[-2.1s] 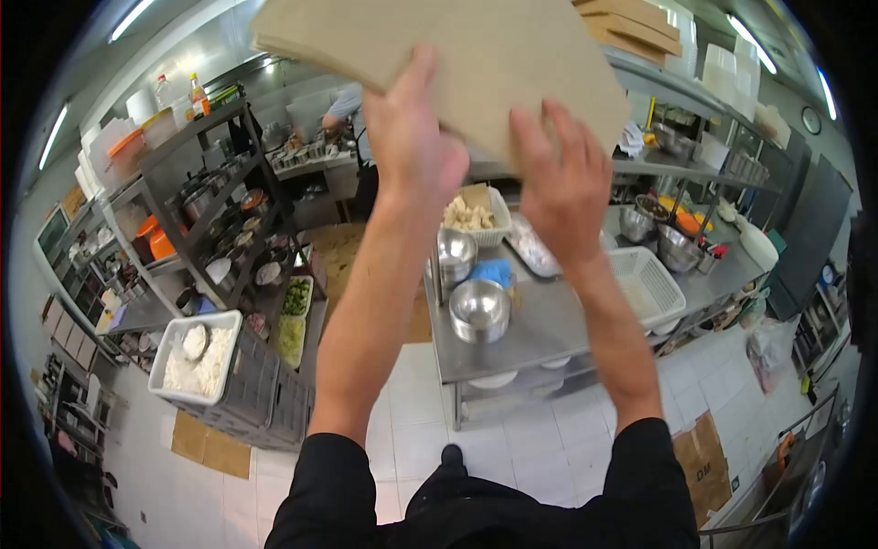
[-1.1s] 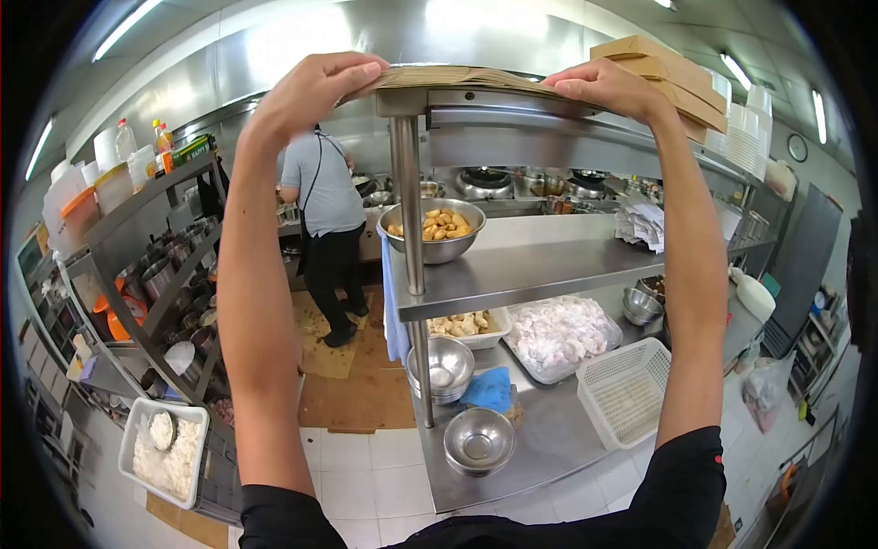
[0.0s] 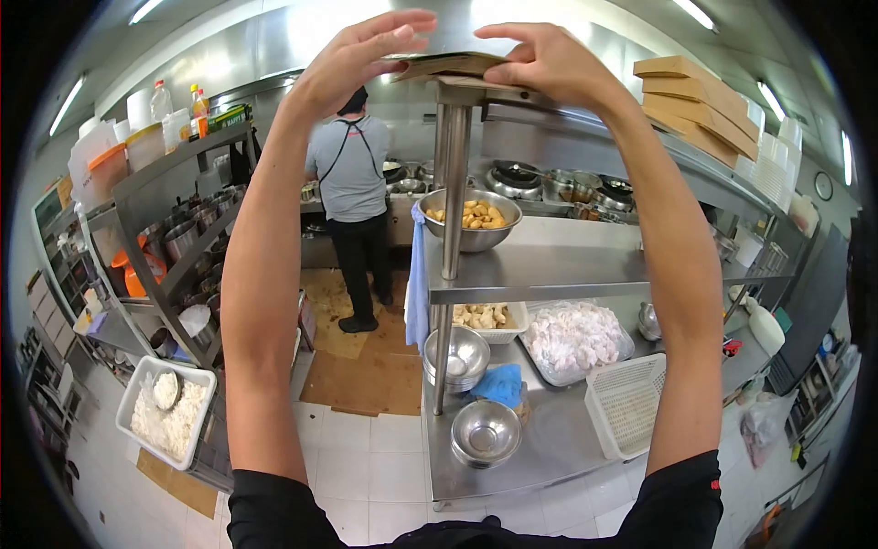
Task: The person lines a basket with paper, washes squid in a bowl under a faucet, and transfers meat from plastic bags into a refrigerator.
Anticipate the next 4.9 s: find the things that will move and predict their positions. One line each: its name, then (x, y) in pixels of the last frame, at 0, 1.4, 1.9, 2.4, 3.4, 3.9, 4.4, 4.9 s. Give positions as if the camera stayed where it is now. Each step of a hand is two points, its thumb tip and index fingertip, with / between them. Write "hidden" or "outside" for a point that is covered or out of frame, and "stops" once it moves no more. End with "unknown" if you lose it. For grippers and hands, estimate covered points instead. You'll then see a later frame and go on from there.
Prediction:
brown paper sheet: hidden hidden hidden (664, 397) (652, 406) (636, 419) (638, 413) (644, 405)
brown paper sheet: hidden hidden (634, 456) (619, 408) (578, 436) (569, 432) (567, 438) (572, 430)

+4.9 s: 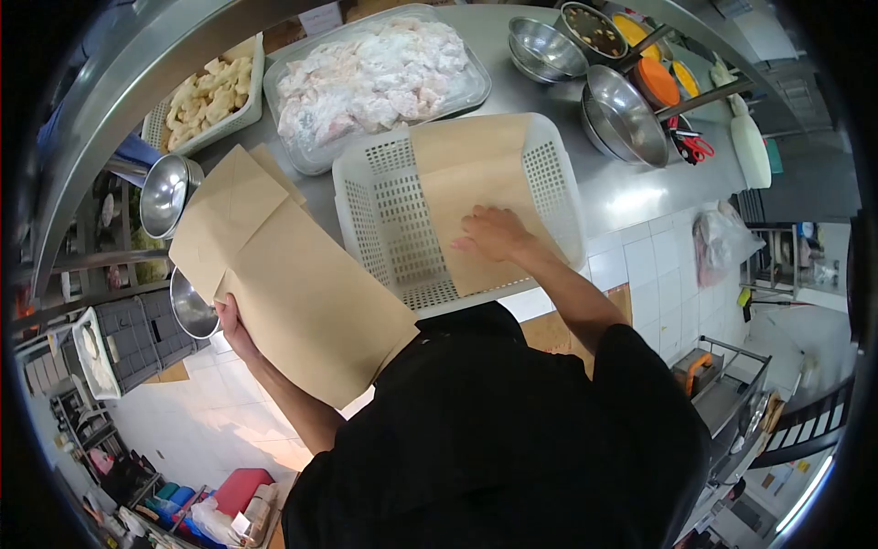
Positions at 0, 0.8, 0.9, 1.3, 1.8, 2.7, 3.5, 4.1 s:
brown paper sheet: (480, 206) (514, 195) stops
brown paper sheet: hidden hidden hidden (428, 222) (423, 211) (430, 214) (490, 273) (490, 273)
brown paper sheet: (295, 277) (394, 239) (408, 237) (301, 236) (289, 262) (271, 254) (420, 191) (391, 207)
brown paper sheet: hidden hidden hidden hidden hidden hidden (631, 210) (595, 211)
left hand: (227, 298)/(223, 275) (303, 177)/(300, 165) (327, 190)/(325, 184) (234, 235)/(229, 221) (226, 280)/(225, 272) (215, 251)/(221, 222) (383, 258)/(378, 250) (282, 230)/(295, 218)
right hand: (461, 248)/(468, 229) (475, 171)/(456, 164) (468, 186)/(456, 182) (474, 190)/(472, 182) (458, 189)/(467, 176) (473, 175)/(479, 167) (700, 206)/(710, 186) (655, 178)/(650, 148)

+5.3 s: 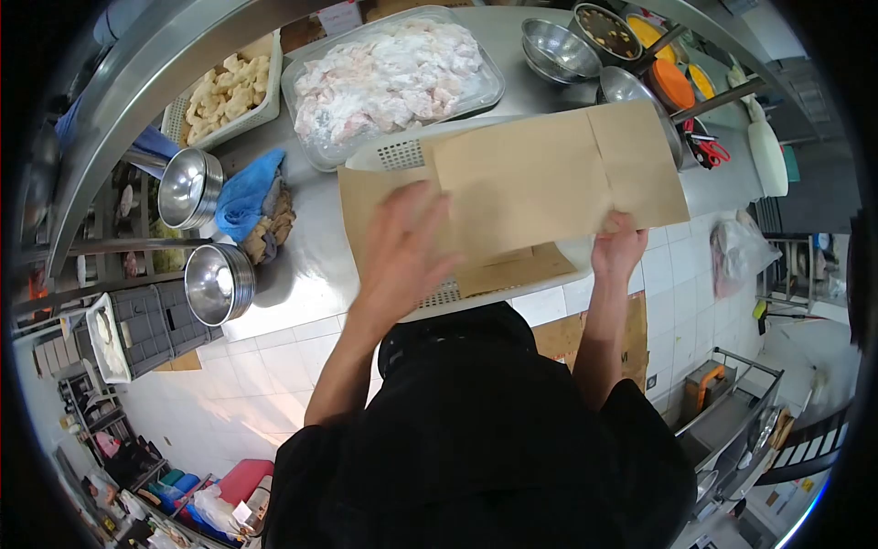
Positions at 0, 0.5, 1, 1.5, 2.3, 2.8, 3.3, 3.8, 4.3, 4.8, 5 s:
brown paper sheet: (501, 274) (501, 274) (501, 274) (512, 258) (492, 268) (517, 269) (549, 252) (687, 235) (545, 188) (497, 211) (498, 213)
brown paper sheet: (551, 178) (511, 196) (508, 192) (497, 195) (502, 185) (508, 182) (512, 182) (497, 193) (453, 210) (453, 210) (558, 160)
left hand: (447, 258)/(437, 194) (477, 257)/(487, 220) (484, 248)/(484, 214) (481, 256)/(487, 216) (480, 249)/(484, 211) (472, 242)/(478, 207) (472, 240)/(478, 207) (487, 261)/(492, 219) (447, 244)/(451, 231) (353, 175)/(336, 166) (363, 199)/(343, 184)
right hand: (614, 212)/(629, 198) (570, 251)/(579, 237) (529, 294)/(536, 272) (480, 298)/(489, 286) (518, 265)/(508, 264) (530, 297)/(522, 277) (581, 278)/(570, 271) (823, 259)/(817, 241) (590, 273)/(572, 250) (535, 274)/(525, 241) (548, 183)/(552, 159)

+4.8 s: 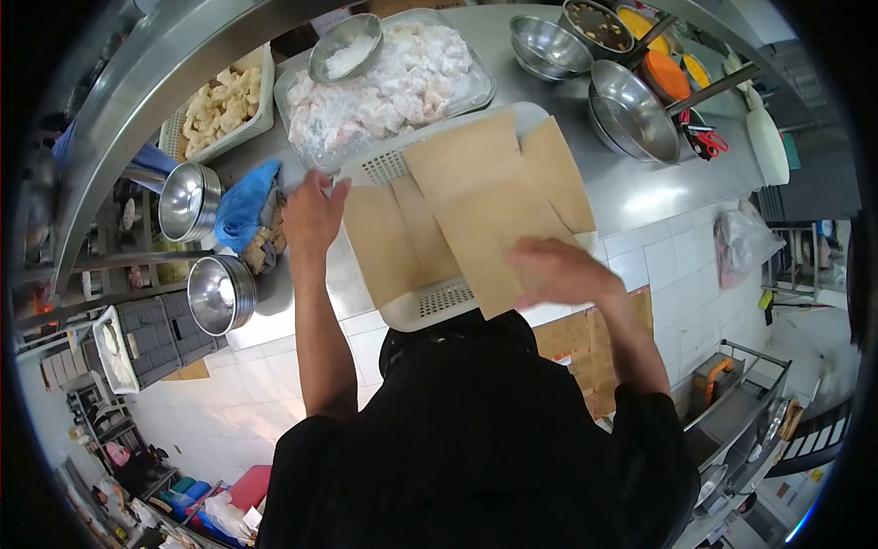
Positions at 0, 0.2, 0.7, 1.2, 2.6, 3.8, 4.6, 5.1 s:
brown paper sheet: (551, 172) (550, 159) (429, 242) (547, 171) (547, 217) stops
left hand: (343, 184)/(327, 176) (356, 207)/(335, 193) (348, 214)/(335, 212) (430, 200)/(411, 176) (453, 219)/(441, 199) (496, 227)/(482, 165) (493, 234)/(491, 174) (491, 224)/(497, 180)
right hand: (530, 275)/(518, 243) (540, 183)/(543, 158) (526, 145)/(529, 120) (520, 174)/(527, 162) (555, 241)/(555, 226) (514, 257)/(528, 254) (502, 253)/(483, 214) unknown

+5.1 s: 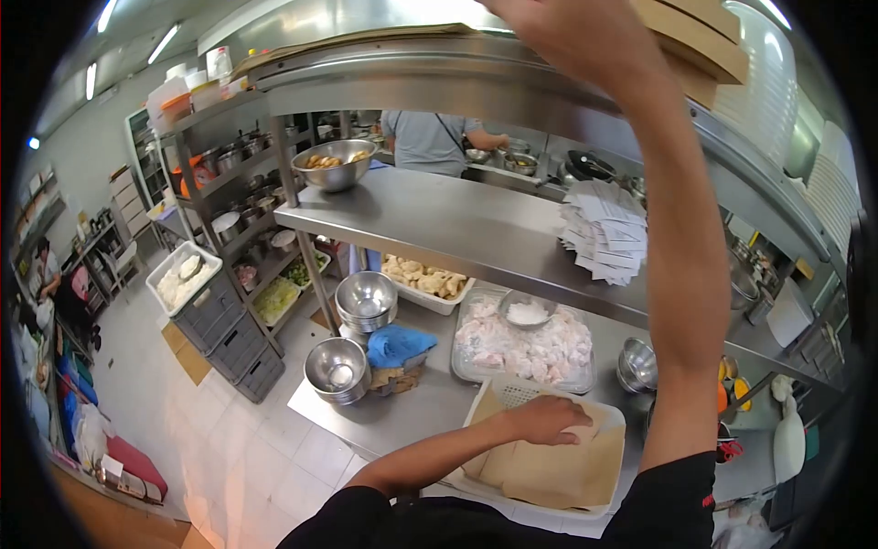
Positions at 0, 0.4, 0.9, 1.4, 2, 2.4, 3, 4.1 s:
stack of brown paper sheets: (377, 37) (377, 37) (305, 50) (305, 47) (282, 57) (278, 62) (294, 78) hidden
brown paper sheet: hidden hidden hidden hidden hidden hidden (99, 172) (602, 406)
left hand: (572, 444)/(585, 424) (525, 399)/(533, 386) (207, 84)/(214, 78) (229, 68)/(237, 67) (240, 77)/(244, 69) (226, 85)/(233, 78) (41, 225)/(40, 226) (534, 342)/(544, 334)
right hand: outside (426, 19)/(439, 22) (397, 25)/(408, 23) (366, 25)/(414, 23) (281, 53)/(298, 40) (296, 48)/(294, 47) (293, 53)/(297, 54) (685, 453)/(680, 441)

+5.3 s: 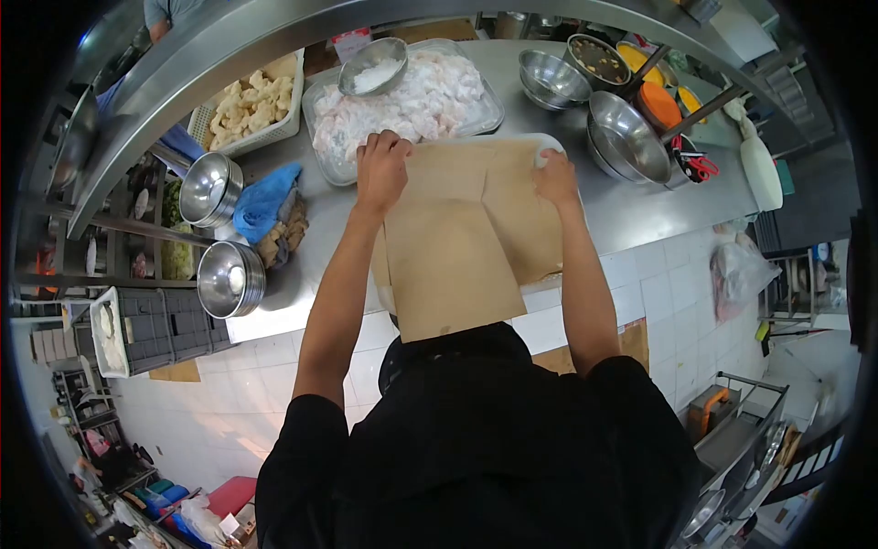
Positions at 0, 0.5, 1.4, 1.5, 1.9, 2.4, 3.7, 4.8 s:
brown paper sheet: (446, 240) (450, 239) (454, 235) (454, 231) (453, 216) (454, 218) (460, 231) (449, 231)
left hand: (393, 157)/(405, 149) (384, 164)/(391, 155) (383, 161)/(388, 158) (383, 154)/(387, 153) (387, 157)/(389, 157) (388, 150)/(389, 152) (440, 178)/(440, 171) (448, 269)/(453, 200)
right hand: (536, 169)/(544, 156) (523, 159)/(533, 162) (527, 164)/(530, 166) (513, 173)/(519, 172) (440, 256)/(434, 232) (491, 191)/(498, 191) (468, 221)/(448, 204) (482, 252)/(478, 267)

